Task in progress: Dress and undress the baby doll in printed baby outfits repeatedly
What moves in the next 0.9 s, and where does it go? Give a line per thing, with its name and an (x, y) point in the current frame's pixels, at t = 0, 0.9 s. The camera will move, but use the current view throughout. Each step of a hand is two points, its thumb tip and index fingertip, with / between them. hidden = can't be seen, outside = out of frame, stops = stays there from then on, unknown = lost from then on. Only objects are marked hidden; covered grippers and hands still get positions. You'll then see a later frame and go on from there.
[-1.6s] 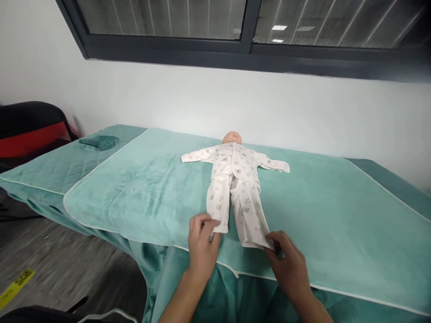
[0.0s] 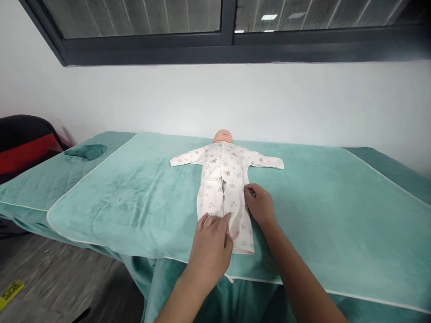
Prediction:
left hand: (225, 234)/(232, 216) (217, 163)/(210, 155)
right hand: (247, 190)/(244, 191) (244, 159)/(240, 156)

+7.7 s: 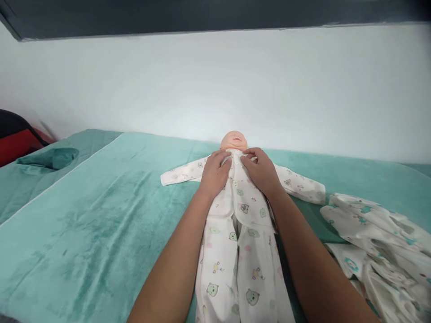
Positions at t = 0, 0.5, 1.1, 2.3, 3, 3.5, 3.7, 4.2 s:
bear-print baby shirt: (237, 187) (237, 189) (236, 190) (238, 191) (235, 171) (270, 193) (285, 194) (285, 194)
bear-print baby pants: (239, 269) (239, 269) (239, 269) (239, 269) (239, 269) (239, 269) (238, 247) (239, 247)
left hand: (229, 160)/(233, 154) (229, 161)/(238, 153) (232, 163)/(240, 160) (236, 189)/(240, 185) (217, 168)/(211, 172) (182, 174)/(186, 160) (206, 169)/(215, 164) (210, 173)/(216, 173)
right hand: (243, 158)/(243, 155) (239, 154)/(236, 155) (244, 153)/(245, 154) (240, 169)/(238, 176) (251, 165)/(245, 167) unknown

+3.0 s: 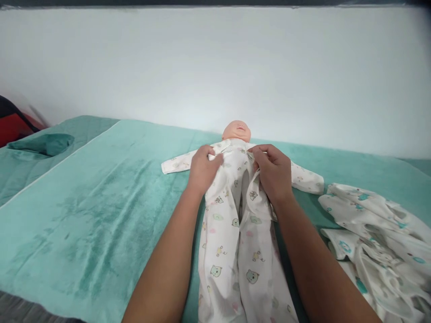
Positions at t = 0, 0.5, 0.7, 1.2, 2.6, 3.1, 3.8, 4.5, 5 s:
baby doll: (237, 163) (237, 163) (237, 163) (237, 163) (229, 168) (232, 168) (258, 162) (238, 167) (244, 162)
bear-print baby shirt: (239, 157) (275, 177) (289, 180) (289, 180) (198, 170) (195, 169) (209, 169) (201, 174) (281, 180)
bear-print baby pants: (239, 247) (239, 247) (237, 232) stops
left hand: (219, 156)/(213, 159) (183, 161)/(188, 147) (207, 157)/(217, 152) (211, 162)/(218, 162) (197, 150)/(198, 148) (196, 152)/(199, 147) (183, 158)/(186, 151) (193, 160)/(195, 150) (256, 161)/(261, 157)

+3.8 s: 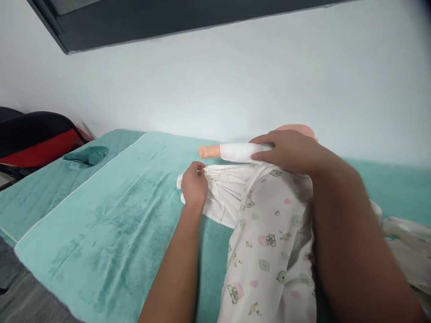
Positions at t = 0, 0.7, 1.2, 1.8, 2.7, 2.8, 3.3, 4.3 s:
baby doll: (283, 181) (259, 184) (265, 180) (251, 174) (252, 182) (258, 188) stops
bear-print baby shirt: (226, 190) (217, 192) (309, 203) (306, 204) (310, 214) (320, 234) stops
bear-print baby pants: (273, 247) (273, 247) (273, 247) (273, 247) (273, 247) (273, 247) (263, 290) (272, 318)
left hand: (200, 173)/(202, 164) (209, 174)/(212, 164) (281, 182)/(287, 176) (289, 165)/(291, 167) (281, 167)/(279, 162) (260, 164)/(255, 158) (254, 185)/(243, 189) (241, 249)/(230, 240)
right hand: (252, 157)/(248, 150) (271, 163)/(260, 160) (317, 184)/(311, 166) (333, 183)/(324, 174) (339, 173)/(335, 164) (298, 177)/(293, 167) (273, 190)/(285, 198) (296, 272)/(311, 284)

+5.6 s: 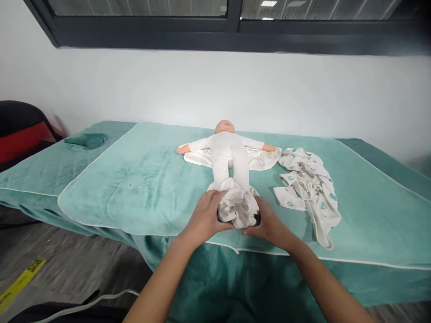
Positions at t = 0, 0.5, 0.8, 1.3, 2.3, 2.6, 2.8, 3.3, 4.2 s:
baby doll: (228, 150) (228, 150) (228, 150) (228, 150) (228, 150) (231, 151) (228, 150) (184, 134) (163, 138)
bear-print baby shirt: (255, 158) (255, 158) (255, 158) (255, 158) (255, 158) (255, 158) (255, 158) (255, 158) (233, 159)
bear-print baby pants: (237, 205) (235, 213) (240, 218) (237, 240) (194, 166) (184, 183) (184, 183) (184, 183) (188, 177)
left hand: (233, 226)/(227, 193) (220, 215)/(224, 198) (224, 213)/(227, 198) (222, 234)/(226, 211) (186, 160)/(181, 150) (216, 176)/(213, 171) (221, 163)/(218, 162) (173, 139)/(176, 140) (196, 171)/(195, 171)
right hand: (243, 224)/(245, 199) (243, 216)/(243, 211) (246, 223)/(241, 212) (255, 267)/(239, 239) (194, 124)/(195, 127) (217, 139)/(222, 131) (223, 128)/(228, 133) unknown

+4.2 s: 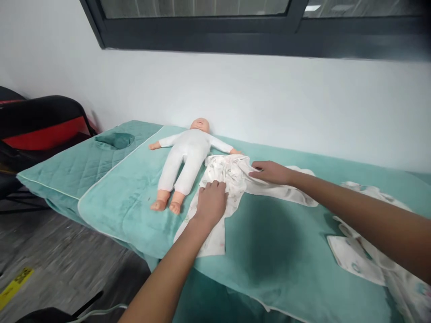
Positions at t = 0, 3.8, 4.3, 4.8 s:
teal-print baby shirt: (370, 247) (369, 304) (264, 239) (326, 239)
right hand: (250, 174)/(256, 176) (290, 262)/(268, 244) (331, 236)/(323, 218) (391, 250)/(346, 213)

